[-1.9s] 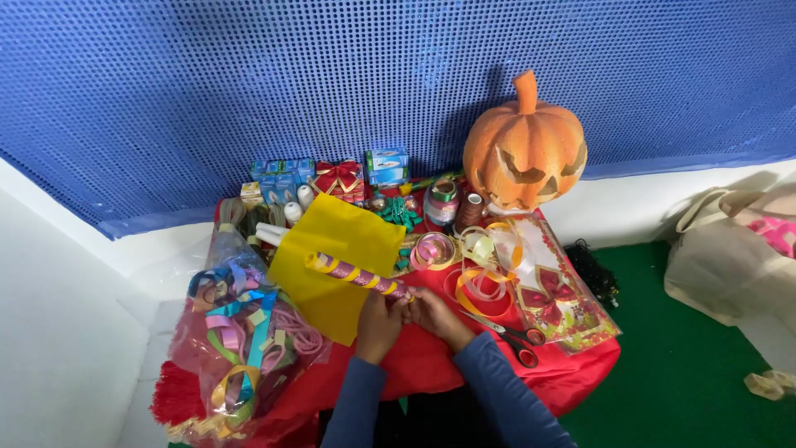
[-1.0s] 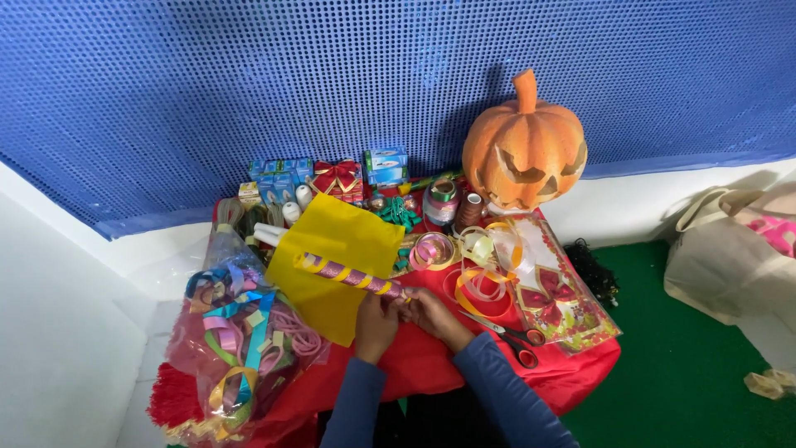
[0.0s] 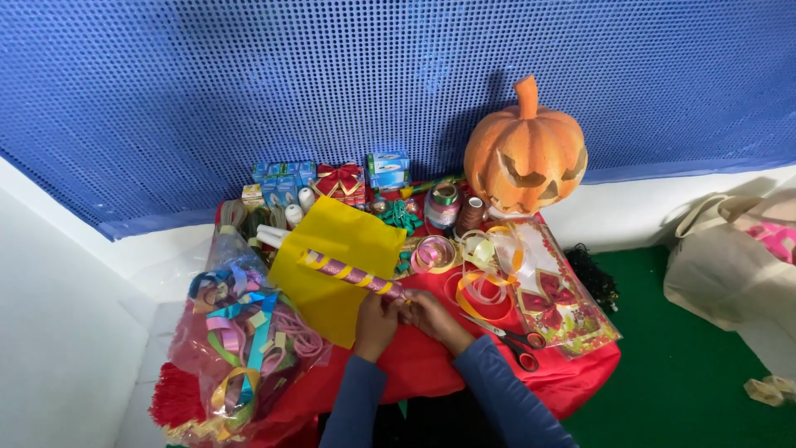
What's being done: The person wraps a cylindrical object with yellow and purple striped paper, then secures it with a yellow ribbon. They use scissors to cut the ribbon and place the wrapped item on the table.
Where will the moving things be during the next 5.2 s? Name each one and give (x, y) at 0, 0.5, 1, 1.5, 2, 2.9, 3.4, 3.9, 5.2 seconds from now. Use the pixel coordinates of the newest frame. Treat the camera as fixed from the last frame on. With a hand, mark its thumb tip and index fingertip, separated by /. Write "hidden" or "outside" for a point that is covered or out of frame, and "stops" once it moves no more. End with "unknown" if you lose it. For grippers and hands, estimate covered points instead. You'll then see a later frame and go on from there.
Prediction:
yellow tube with purple spiral stripes: (356, 276) (358, 279) (362, 275) (365, 275) (363, 274) (405, 309) (417, 313) (423, 303) (426, 313)
left hand: (403, 300)/(395, 291) (405, 302)/(398, 292) (403, 300)/(398, 289) (405, 300)/(397, 289) (404, 301)/(395, 290) (402, 347)/(395, 334) (411, 350)/(404, 347) (410, 353)/(404, 338) (403, 356)/(404, 339)
right hand: (406, 289)/(399, 299) (410, 283)/(401, 298) (415, 285)/(401, 301) (413, 285)/(402, 302) (414, 287)/(404, 302) (415, 344)/(417, 317) (409, 343)/(412, 325) (407, 337)/(419, 325) (404, 347)/(411, 341)

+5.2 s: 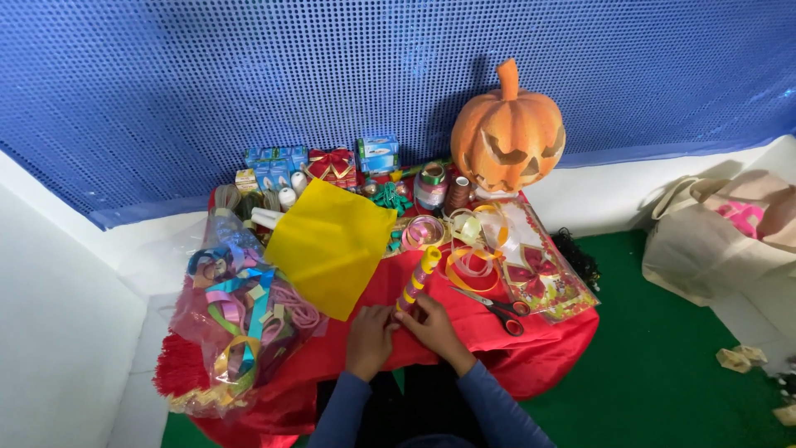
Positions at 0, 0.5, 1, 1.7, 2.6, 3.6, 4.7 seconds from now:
left hand: (395, 323)/(396, 309) (399, 322)/(399, 307) (395, 294)/(380, 258) (435, 276)/(440, 251) (427, 268)/(428, 247) (421, 265)/(429, 249) (405, 261)/(410, 241)

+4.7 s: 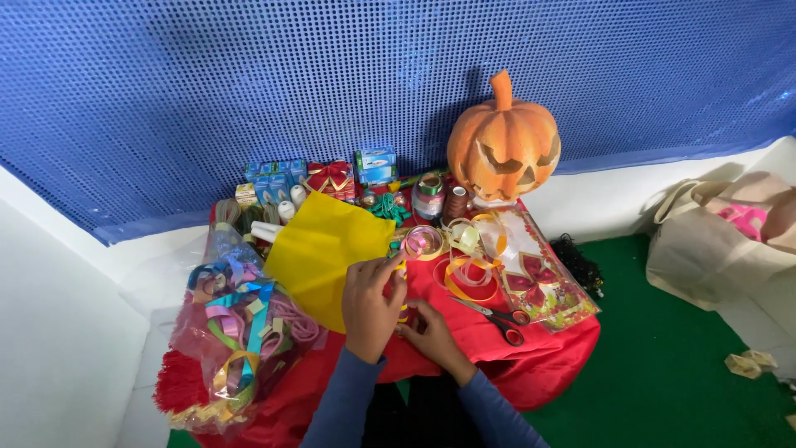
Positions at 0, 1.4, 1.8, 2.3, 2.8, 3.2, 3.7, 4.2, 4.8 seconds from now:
yellow tube with purple spiral stripes: (400, 294) (352, 319) (358, 331) (359, 336) (360, 331) (361, 337) (366, 340) (370, 338) (371, 317)
left hand: (399, 274)/(403, 253) (303, 322)/(294, 309) (304, 356)/(297, 345) (311, 362)/(309, 350) (312, 367)/(309, 353) (313, 375)/(310, 360) (314, 379)/(315, 362) (322, 376)/(319, 361) (346, 390)/(341, 379)
right hand: (394, 325)/(399, 307) (401, 325)/(399, 306) (409, 316)/(410, 301) (408, 320)/(406, 300) (404, 313)/(407, 292) (412, 311)/(406, 298) (417, 311)/(413, 303) (418, 307)/(414, 300) (428, 306)/(425, 297)

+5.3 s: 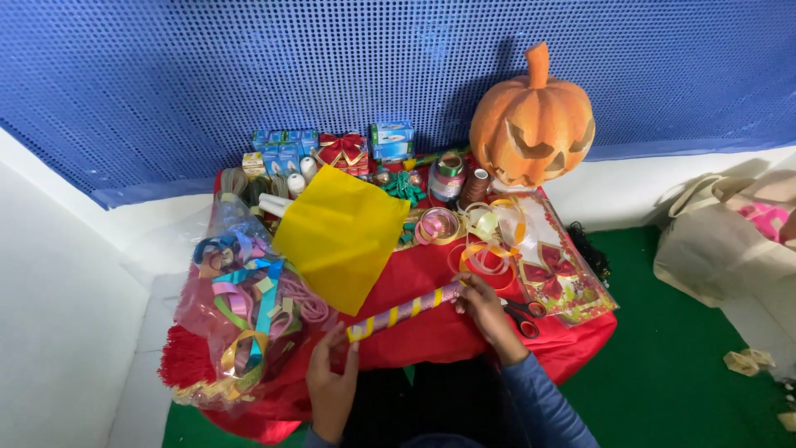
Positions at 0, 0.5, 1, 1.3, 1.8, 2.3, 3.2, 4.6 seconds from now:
yellow tube with purple spiral stripes: (404, 311) (404, 306) (402, 315) (402, 316) (417, 292) (417, 275) hidden (424, 278)
clear plastic bag of colorful ribbons: (247, 302) (247, 302) (247, 302) (247, 302) (247, 302) (251, 301) (363, 285) (328, 273)
left hand: (353, 346)/(339, 327) (352, 340)/(345, 328) (348, 336)/(347, 335) (350, 335)/(349, 335) (314, 328)/(301, 311) (220, 295)/(199, 278) (354, 336)/(349, 310) (321, 331)/(295, 303)
right hand: (458, 288)/(453, 280) (455, 294)/(451, 287) (451, 310)/(450, 300) (451, 309)/(444, 300) (466, 287)/(456, 273) (462, 288)/(460, 270) (427, 250)/(409, 245) (462, 196)/(459, 145)

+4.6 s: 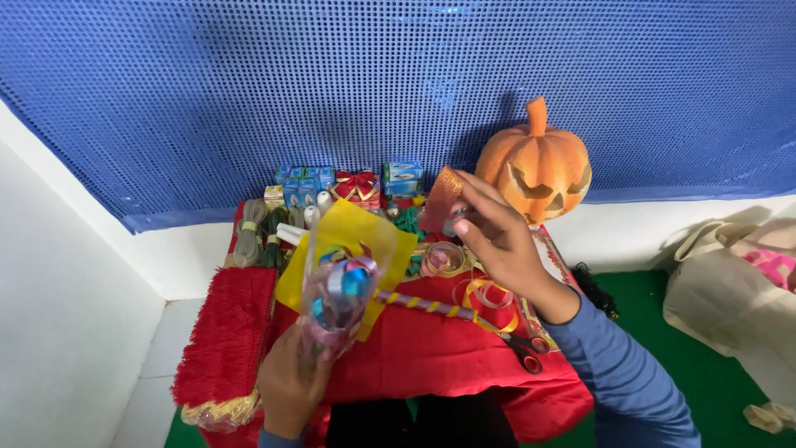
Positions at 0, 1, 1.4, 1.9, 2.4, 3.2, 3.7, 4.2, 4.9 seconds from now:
yellow tube with purple spiral stripes: (427, 305) (427, 305) (427, 305) (427, 305) (427, 305) (414, 300) (435, 326) (436, 323) (429, 303)
clear plastic bag of colorful ribbons: (336, 296) (259, 328) (260, 328) (263, 327) stops
short copper glitter ribbon piece: (442, 202) (504, 237) (562, 216) (576, 209) (558, 224) hidden hidden hidden (455, 306)
left hand: (327, 351)/(304, 322) (228, 334)/(168, 341) (228, 332)/(169, 341) (229, 329)/(168, 342) (225, 331)/(164, 345) (375, 386)/(346, 359) (406, 324)/(390, 293) (438, 314)/(434, 290) (435, 301)/(425, 288)
right hand: (461, 224)/(459, 180) (516, 256)/(521, 219) (560, 233)/(556, 217) (563, 222)/(571, 218) (554, 222)/(560, 218) (416, 310)/(421, 299) (429, 340)/(434, 326) (430, 344)/(430, 332) (464, 315)/(460, 325)

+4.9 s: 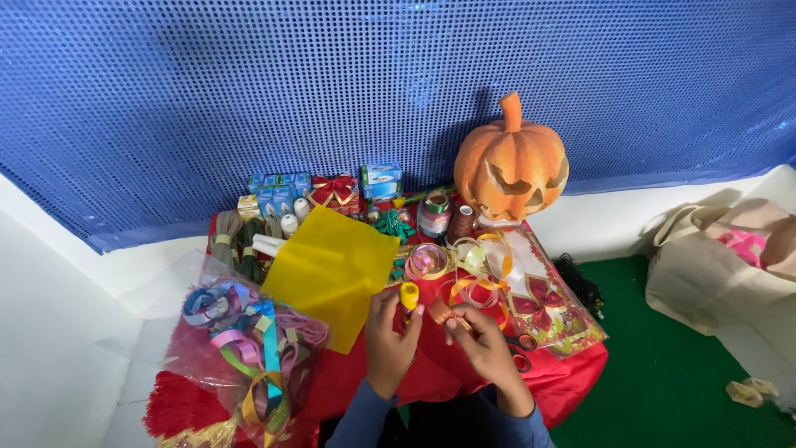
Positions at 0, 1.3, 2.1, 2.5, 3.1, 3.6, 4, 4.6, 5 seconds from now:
yellow tube with purple spiral stripes: (408, 316) (429, 318) (433, 320) (439, 321) (435, 328) (428, 331) (416, 327) (426, 322) (437, 325)
short copper glitter ribbon piece: (439, 311) (439, 321) (430, 321) (446, 315) (436, 317) (430, 329) (422, 323) (428, 321) (437, 321)
left hand: (419, 308)/(408, 294) (424, 316)/(441, 313) (446, 330)/(422, 309) (422, 310)/(430, 295) (440, 341)/(413, 335) (433, 330)/(413, 321) (425, 333)/(405, 310) (423, 328)/(425, 304) (436, 330)/(408, 287)
right hand: (449, 320)/(446, 331) (436, 327)/(441, 321) (448, 321)/(450, 318) (443, 316)/(449, 285) (439, 318)/(441, 293) (428, 330)/(429, 305) (428, 330)/(425, 296) (431, 323)/(429, 293) (437, 321)/(439, 292)

